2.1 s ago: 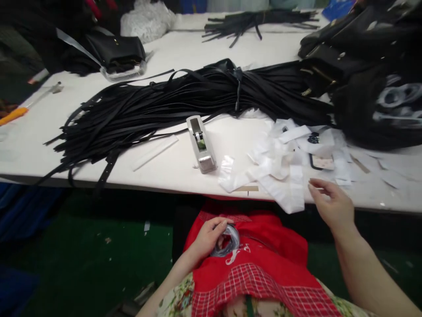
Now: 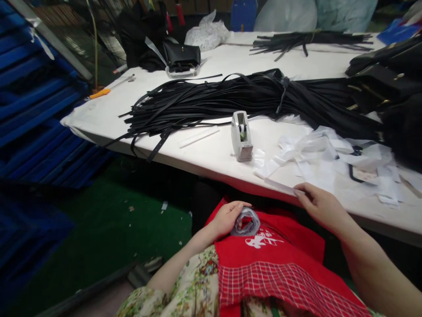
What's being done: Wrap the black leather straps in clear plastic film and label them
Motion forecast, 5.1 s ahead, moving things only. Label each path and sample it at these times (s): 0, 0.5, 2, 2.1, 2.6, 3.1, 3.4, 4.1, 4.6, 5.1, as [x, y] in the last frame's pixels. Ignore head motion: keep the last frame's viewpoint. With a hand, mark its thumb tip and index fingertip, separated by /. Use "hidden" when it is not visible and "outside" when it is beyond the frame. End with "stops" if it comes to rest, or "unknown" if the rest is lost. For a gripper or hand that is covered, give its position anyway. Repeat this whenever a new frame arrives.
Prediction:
coiled strap in clear plastic: [245, 222] [248, 223] [253, 225] [252, 225] [252, 222] [244, 224] [242, 214] [232, 198] [233, 191] [235, 192]
small paper label strip: [282, 188] hidden [252, 212] [252, 211] [252, 213] [247, 215] [247, 205] [231, 199] [234, 192] [235, 192]
left hand: [245, 203]/[252, 207] [246, 201]/[255, 208] [252, 214]/[256, 214] [251, 213]/[254, 217] [254, 217]/[248, 206] [251, 217]/[254, 210] [248, 207]/[251, 198] [235, 204]/[233, 190] [237, 198]/[234, 182] [236, 198]/[234, 180]
right hand: [295, 193]/[293, 194] [274, 229]/[270, 232] [249, 203]/[249, 208] [250, 203]/[249, 207] [251, 203]/[250, 208] [254, 212]/[248, 215] [258, 207]/[250, 208] [245, 144]/[245, 148] [243, 175]/[243, 181] [235, 195]/[242, 205]

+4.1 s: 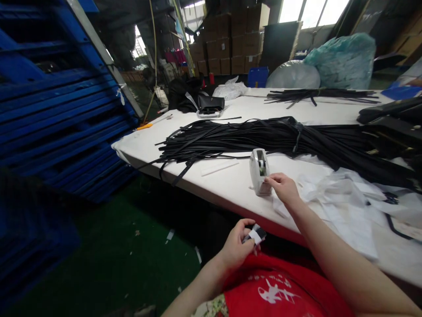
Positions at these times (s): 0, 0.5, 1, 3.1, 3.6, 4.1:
coiled strap in clear plastic: [255, 235] [256, 227] [257, 229] [268, 240] outside hidden
small paper label strip: [255, 236] [257, 228] [258, 229] [261, 227] hidden hidden
left hand: [260, 243]/[255, 226] [261, 236]/[256, 217] [260, 235]/[256, 214] [261, 213]/[267, 222] unknown
right hand: [266, 179]/[266, 182] [268, 210]/[267, 217] [259, 231]/[266, 245] [278, 237]/[267, 234] outside [345, 222]/[339, 224]

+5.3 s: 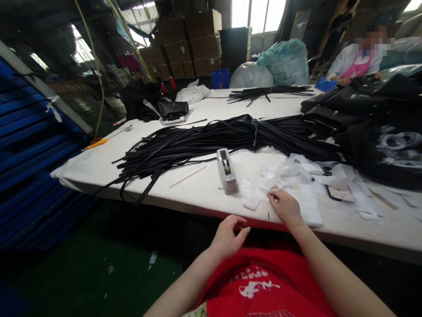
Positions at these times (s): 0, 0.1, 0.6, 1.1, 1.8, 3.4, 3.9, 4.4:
long clear plastic sleeve: [258, 195] [261, 198] [259, 196] [261, 192] [260, 196] [198, 234] [209, 262] [205, 239]
left hand: [248, 226]/[247, 223] [254, 212]/[253, 210] [260, 195]/[256, 198] [256, 200]/[249, 196] [253, 195]/[249, 201] unknown
right hand: [269, 196]/[268, 197] [271, 198]/[271, 200] [282, 217]/[280, 218] [276, 216]/[274, 218] [278, 219]/[275, 222] [259, 178]/[254, 179] [209, 235]/[203, 242] unknown

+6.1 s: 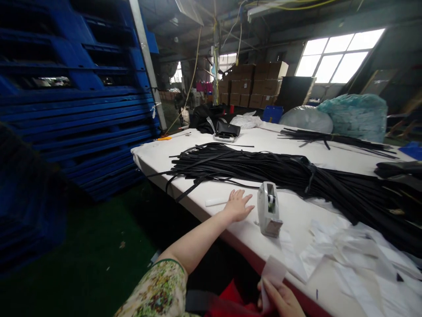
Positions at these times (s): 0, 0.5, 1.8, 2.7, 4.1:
long clear plastic sleeve: hidden [264, 285] [243, 273] [230, 262] [255, 309]
left hand: [254, 209]/[251, 200] [275, 264]/[269, 265] [252, 280]/[240, 278] [238, 280]/[226, 280] outside

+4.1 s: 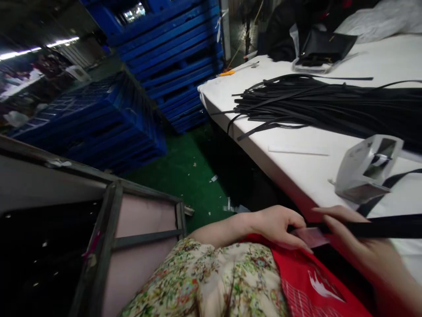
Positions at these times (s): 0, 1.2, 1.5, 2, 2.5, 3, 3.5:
long clear plastic sleeve: [311, 237] [299, 222] [294, 219] [289, 216] [295, 220] [301, 223] [305, 217]
black leather strap: hidden outside outside outside outside [409, 247] [394, 239]
left hand: [309, 258]/[300, 245] [300, 235]/[295, 232] [297, 233]/[284, 224] [294, 230]/[283, 223] [296, 232]/[286, 226] [306, 229]/[295, 230] [312, 213]/[295, 222]

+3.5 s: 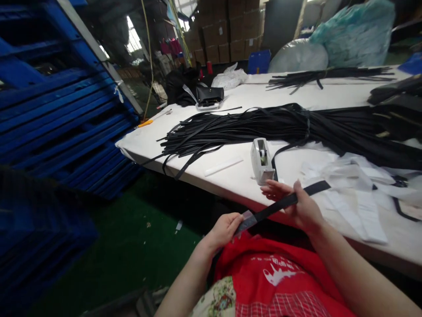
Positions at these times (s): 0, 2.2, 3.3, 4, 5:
long clear plastic sleeve: [245, 221] hidden [279, 109] [212, 105] [214, 165]
black leather strap: [284, 203] [284, 186] outside [221, 47] [214, 159]
right hand: [290, 181]/[264, 185] [274, 185]/[252, 182] unknown

